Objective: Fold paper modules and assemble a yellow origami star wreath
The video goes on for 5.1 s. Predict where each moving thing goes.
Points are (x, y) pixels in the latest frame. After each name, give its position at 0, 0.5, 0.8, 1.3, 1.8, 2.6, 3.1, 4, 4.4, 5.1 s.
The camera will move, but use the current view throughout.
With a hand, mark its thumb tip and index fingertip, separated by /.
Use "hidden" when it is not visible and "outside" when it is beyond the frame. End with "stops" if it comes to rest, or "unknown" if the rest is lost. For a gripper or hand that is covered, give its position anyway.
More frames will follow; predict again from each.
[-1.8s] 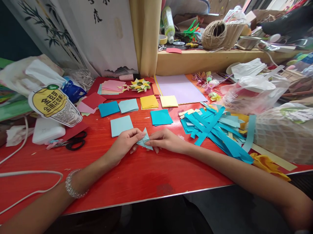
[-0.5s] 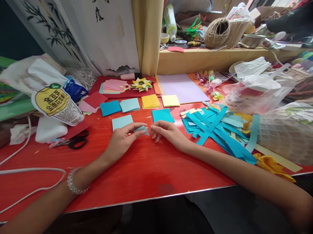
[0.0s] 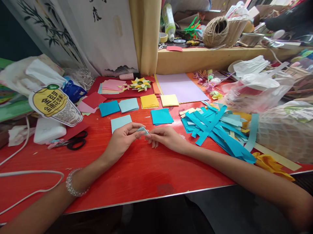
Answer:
light blue folded paper: (144, 131) (145, 137) (144, 135) (144, 136) (142, 138) (144, 142) (146, 137) (145, 132) (145, 134) (145, 139)
left hand: (145, 132)/(145, 129) (146, 132)/(144, 137) (145, 131)/(144, 135) (144, 130)/(145, 135) (142, 129)/(144, 136) (148, 137)/(145, 144) (148, 135)/(144, 141) (143, 135)/(145, 134) (143, 137)/(146, 137) (144, 140)/(145, 134)
right hand: (148, 136)/(149, 143) (148, 140)/(150, 148) (148, 138)/(150, 146) (148, 138)/(150, 147) (148, 141)/(150, 150) (147, 142)/(152, 148) (148, 140)/(152, 145) (150, 133)/(148, 131) (149, 137)/(147, 136) (150, 140)/(149, 140)

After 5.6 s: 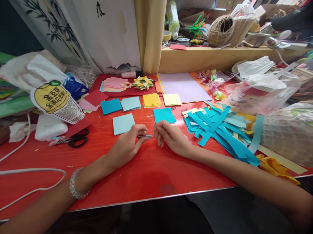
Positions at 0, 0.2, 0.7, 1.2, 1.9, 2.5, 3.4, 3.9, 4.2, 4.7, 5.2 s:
light blue folded paper: (146, 136) (146, 137) (150, 133) (147, 138) (149, 129) (143, 115) (148, 117) (143, 114) stops
teal paper square: hidden hidden hidden hidden hidden hidden (163, 116) (162, 116) (161, 117) (154, 116) (150, 121)
left hand: (147, 138)/(146, 132) (146, 138)/(147, 132) (147, 136)/(144, 138) (146, 135)/(146, 137) (148, 133)/(148, 135) (138, 116)/(136, 123) (145, 125)/(149, 117) (143, 126)/(146, 116) (142, 126)/(146, 116) (141, 124)/(145, 112) (133, 125)/(147, 123)
right hand: (157, 129)/(154, 134) (151, 137)/(152, 135) (154, 131)/(157, 135) (151, 139)/(155, 141) (153, 129)/(157, 134) (158, 122)/(157, 117) (161, 122)/(159, 117) (162, 120)/(159, 114) (160, 124)/(157, 113) (165, 121)/(154, 116) (164, 121)/(159, 110)

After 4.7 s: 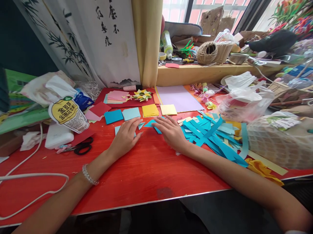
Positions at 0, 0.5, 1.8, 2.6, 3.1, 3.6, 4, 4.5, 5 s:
teal paper square: (153, 125) (148, 130) (151, 130) (149, 130) (149, 131) (148, 131) stops
left hand: (141, 133)/(144, 122) (134, 134)/(146, 131) (147, 136)/(146, 123) (146, 135)/(145, 127) (146, 132)/(143, 128) (145, 132)/(143, 130) stops
right hand: (162, 129)/(152, 125) (160, 129)/(156, 120) (155, 133)/(153, 131) (156, 132)/(153, 130) (157, 131)/(153, 131) (154, 135)/(153, 133) (154, 134)/(155, 136) (153, 136)/(153, 136) (153, 136)/(153, 137)

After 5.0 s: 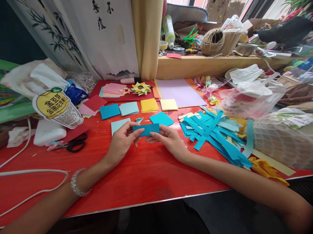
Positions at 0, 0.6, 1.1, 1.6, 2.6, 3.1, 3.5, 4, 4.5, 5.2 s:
teal paper square: (146, 130) (146, 130) (146, 130) (146, 131) (146, 131) (144, 138) (146, 139) (145, 145) (144, 148) (138, 146)
left hand: (143, 130)/(140, 129) (143, 130)/(140, 129) (143, 130)/(141, 129) (143, 130)/(141, 129) (143, 130)/(141, 131) (147, 135)/(145, 137) (147, 134)/(144, 138) (146, 133)/(145, 137) (146, 133)/(143, 139) (138, 128)/(132, 137)
right hand: (152, 134)/(152, 134) (152, 134)/(151, 135) (152, 133)/(151, 134) (152, 133)/(149, 133) (151, 133)/(149, 134) (148, 140)/(147, 140) (152, 132)/(153, 135) (148, 140)/(150, 146) (146, 145)/(152, 153) (144, 147)/(144, 136)

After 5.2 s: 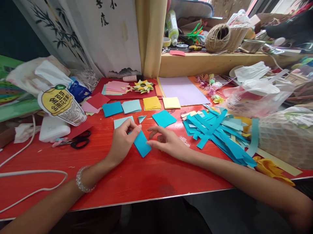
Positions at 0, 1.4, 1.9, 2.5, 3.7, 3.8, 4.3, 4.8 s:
teal paper square: (141, 143) (149, 135) (153, 138) stops
left hand: (141, 125)/(135, 134) (148, 131)/(147, 123) (147, 131)/(144, 123) (147, 137)/(152, 133) (147, 140)/(152, 139) stops
right hand: (148, 144)/(148, 133) (155, 135)/(149, 132) (155, 129)/(152, 131) (156, 128)/(153, 131) (157, 128)/(153, 132) (157, 128)/(154, 132) (157, 127)/(154, 132) (157, 128)/(152, 129)

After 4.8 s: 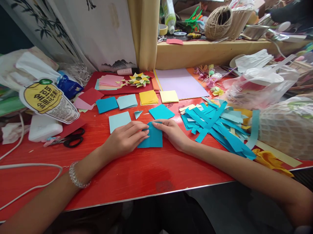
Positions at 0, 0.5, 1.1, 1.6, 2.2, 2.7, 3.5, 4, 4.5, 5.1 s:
teal paper square: (150, 136) (153, 138) (155, 141) (157, 142) (157, 136) (148, 132) (148, 132) (149, 134) (149, 138) (149, 137)
left hand: (144, 137)/(148, 136) (148, 139)/(150, 137) (145, 129)/(147, 136) (152, 134)/(145, 141) (144, 129)/(141, 136) (142, 125)/(139, 131) (143, 125)/(141, 129) (144, 125)/(141, 133) (144, 128)/(142, 134) (146, 129)/(141, 135)
right hand: (153, 123)/(148, 125) (152, 123)/(152, 127) (151, 126)/(151, 131) (151, 126)/(151, 131) (153, 122)/(153, 127) (155, 122)/(150, 117) (152, 125)/(144, 125) (155, 125)/(147, 121) (149, 130)/(147, 127) (150, 126)/(148, 125)

